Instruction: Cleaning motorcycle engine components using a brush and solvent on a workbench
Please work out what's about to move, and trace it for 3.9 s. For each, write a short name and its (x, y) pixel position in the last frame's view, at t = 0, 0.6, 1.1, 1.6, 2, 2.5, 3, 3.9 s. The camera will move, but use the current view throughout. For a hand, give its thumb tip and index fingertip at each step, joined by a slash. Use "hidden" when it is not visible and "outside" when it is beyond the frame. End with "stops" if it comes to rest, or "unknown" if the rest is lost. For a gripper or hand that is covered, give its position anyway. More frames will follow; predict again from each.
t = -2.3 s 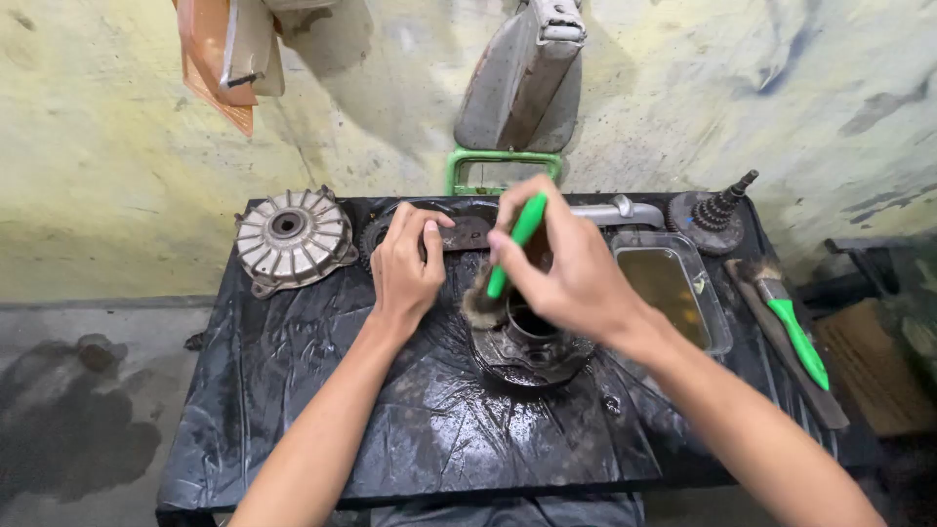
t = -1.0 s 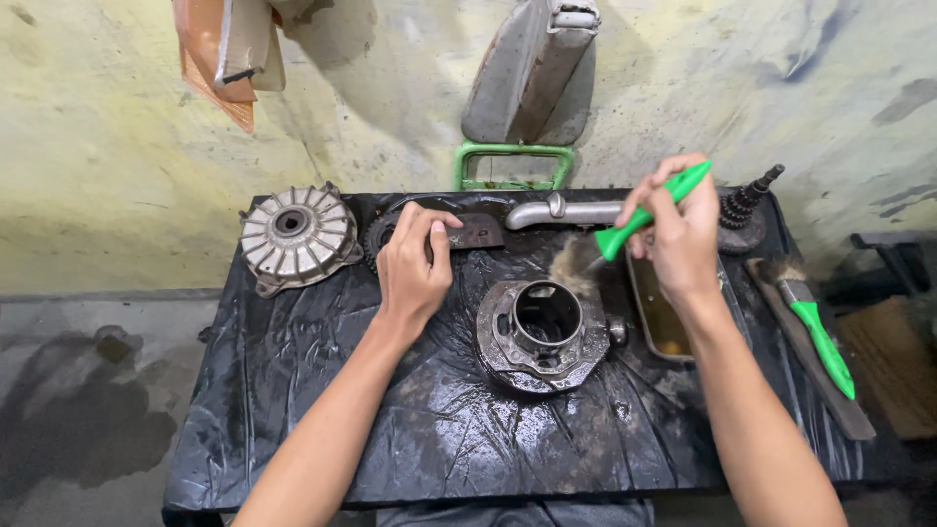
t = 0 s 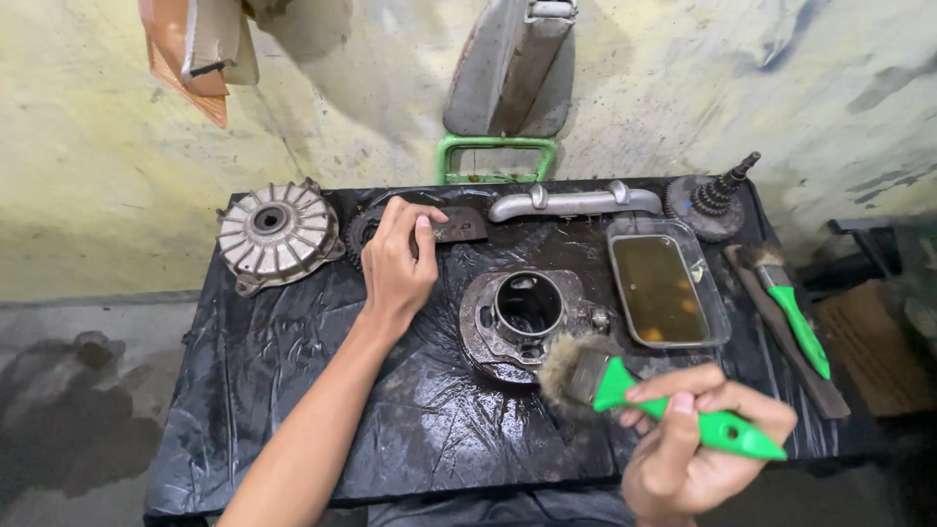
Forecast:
green-handled paintbrush: (644, 398) (682, 349) (647, 297) (613, 279) (660, 337) (663, 322) (665, 298) (667, 313)
right hand: (685, 392)/(715, 401) (726, 338)/(757, 346) (683, 301)/(702, 311) (632, 290)/(648, 286) (687, 342)/(713, 354) (692, 326)/(718, 335) (706, 293)/(722, 301) (705, 311)/(733, 322)

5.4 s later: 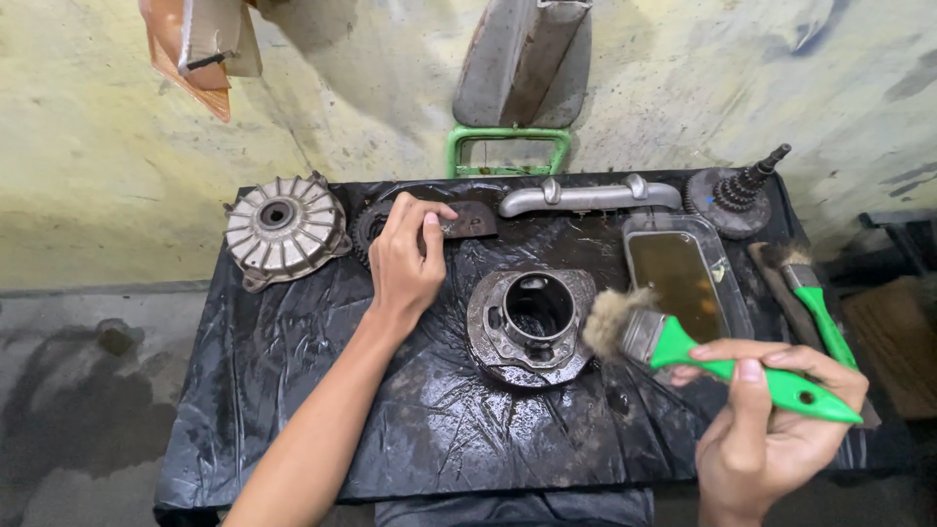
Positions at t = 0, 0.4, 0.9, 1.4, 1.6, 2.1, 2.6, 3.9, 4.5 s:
green-handled paintbrush: (703, 354) (691, 386) (688, 371) (696, 316) (638, 272) (611, 240) (530, 203) (493, 233) (486, 285)
right hand: (748, 362)/(785, 363) (738, 395)/(771, 405) (735, 375)/(766, 395) (739, 315)/(767, 330) (668, 272)/(688, 272) (639, 223)/(657, 217) (539, 171)/(547, 146) (495, 186)/(499, 173) (475, 259)/(472, 239)

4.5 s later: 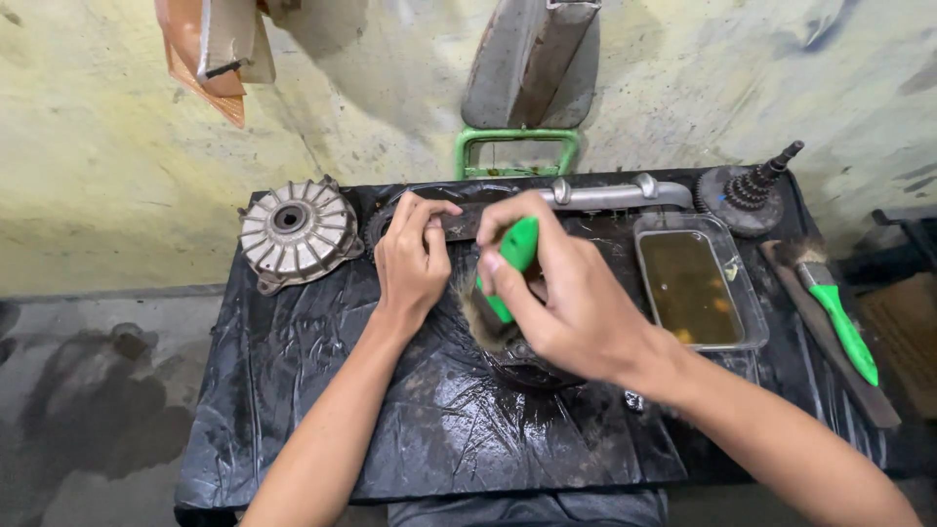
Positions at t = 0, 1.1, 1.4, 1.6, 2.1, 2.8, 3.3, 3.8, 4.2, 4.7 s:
green-handled paintbrush: (501, 285) (571, 353) (700, 316) (698, 317) (699, 352) (577, 460) (575, 464) (591, 456) (703, 397) (707, 360)
right hand: (489, 260)/(486, 240) (583, 346)/(580, 324) (727, 285)/(743, 268) (733, 280)/(745, 259) (740, 318)/(768, 308) (565, 515)/(601, 510) (563, 507)/(582, 508) (610, 505)/(620, 499) (755, 387)/(752, 409) (740, 373)/(741, 391)

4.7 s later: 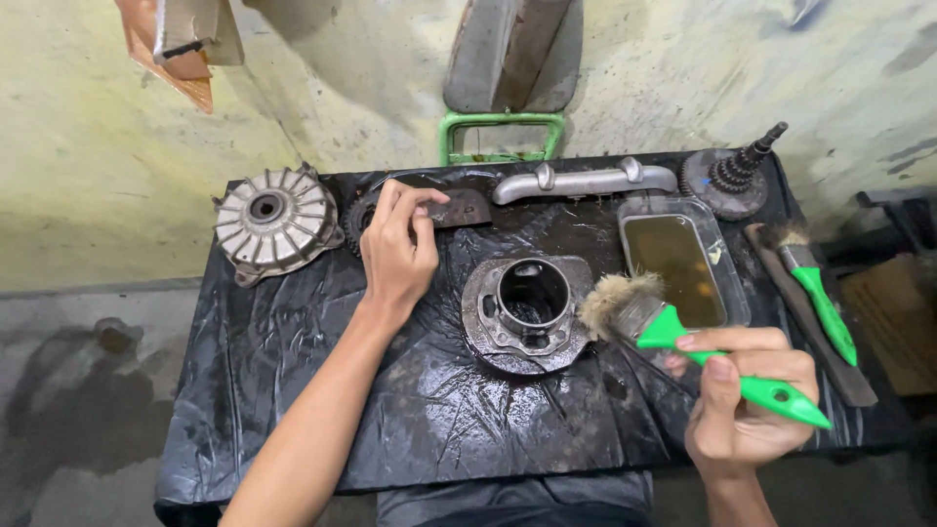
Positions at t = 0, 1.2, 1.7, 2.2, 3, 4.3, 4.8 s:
green-handled paintbrush: (688, 343) (618, 267) (683, 369) (671, 334) (651, 283) (684, 287) (618, 246)
right hand: (720, 355)/(721, 372) (639, 279)/(638, 283) (714, 382)/(722, 393) (700, 354)/(706, 361) (688, 288)/(686, 287) (722, 270)/(746, 275) (645, 237)/(662, 237)

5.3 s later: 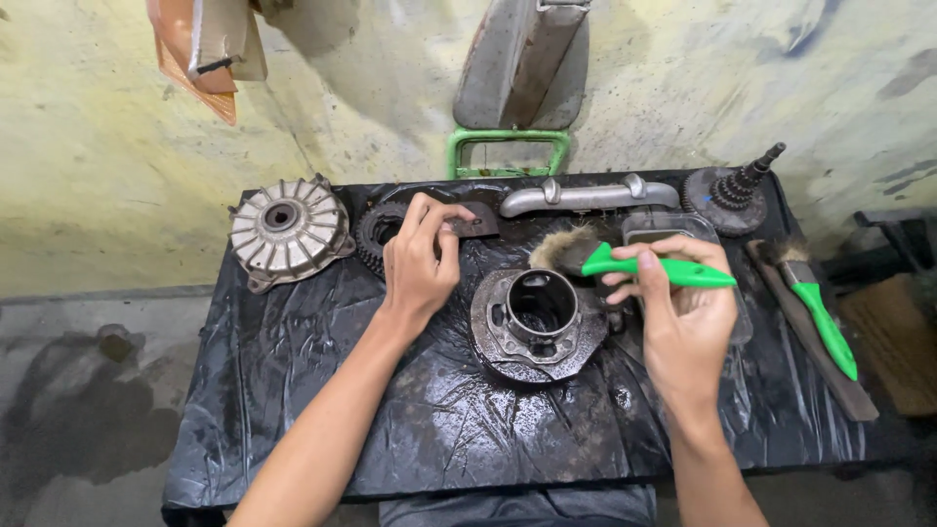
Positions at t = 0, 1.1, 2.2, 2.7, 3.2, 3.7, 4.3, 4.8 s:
green-handled paintbrush: (622, 263) (623, 276) (650, 340) (650, 336) (641, 291) (633, 274) (662, 276) (675, 292)
right hand: (646, 252)/(659, 245) (633, 275)/(638, 267) (646, 349)/(660, 344) (654, 345)/(668, 340) (652, 294)/(665, 285) (645, 269)/(659, 255) (674, 264)/(690, 254) (698, 274)/(713, 276)

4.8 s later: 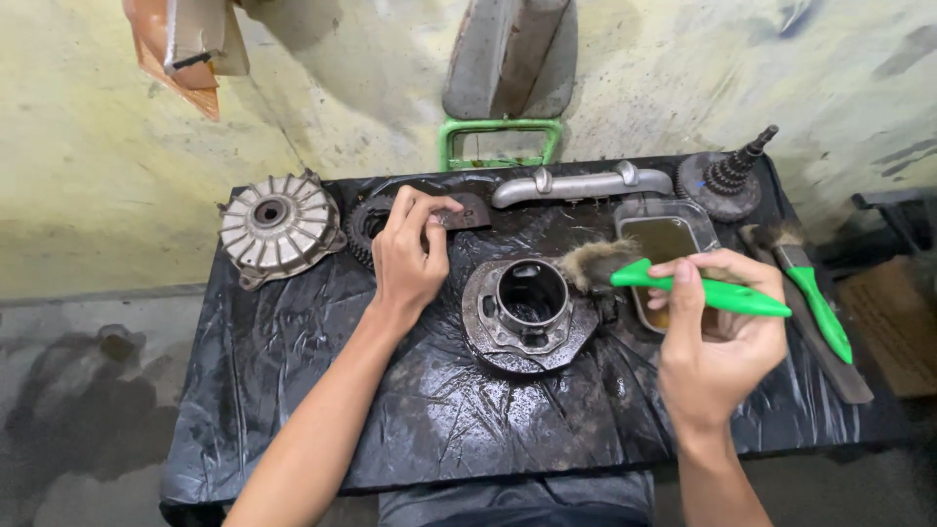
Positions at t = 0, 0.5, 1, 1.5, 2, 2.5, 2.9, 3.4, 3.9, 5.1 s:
green-handled paintbrush: (663, 281) (664, 361) (650, 408) (674, 343) (653, 288) (677, 310) (664, 351) (673, 378) (669, 314) (627, 214)
right hand: (686, 262)/(702, 264) (675, 363)/(702, 351) (674, 415)/(694, 408) (697, 343)/(722, 343) (674, 277)/(689, 270) (698, 296)/(711, 282) (679, 351)/(689, 331) (714, 366)/(747, 348) (704, 276)/(729, 253) (653, 159)/(658, 148)

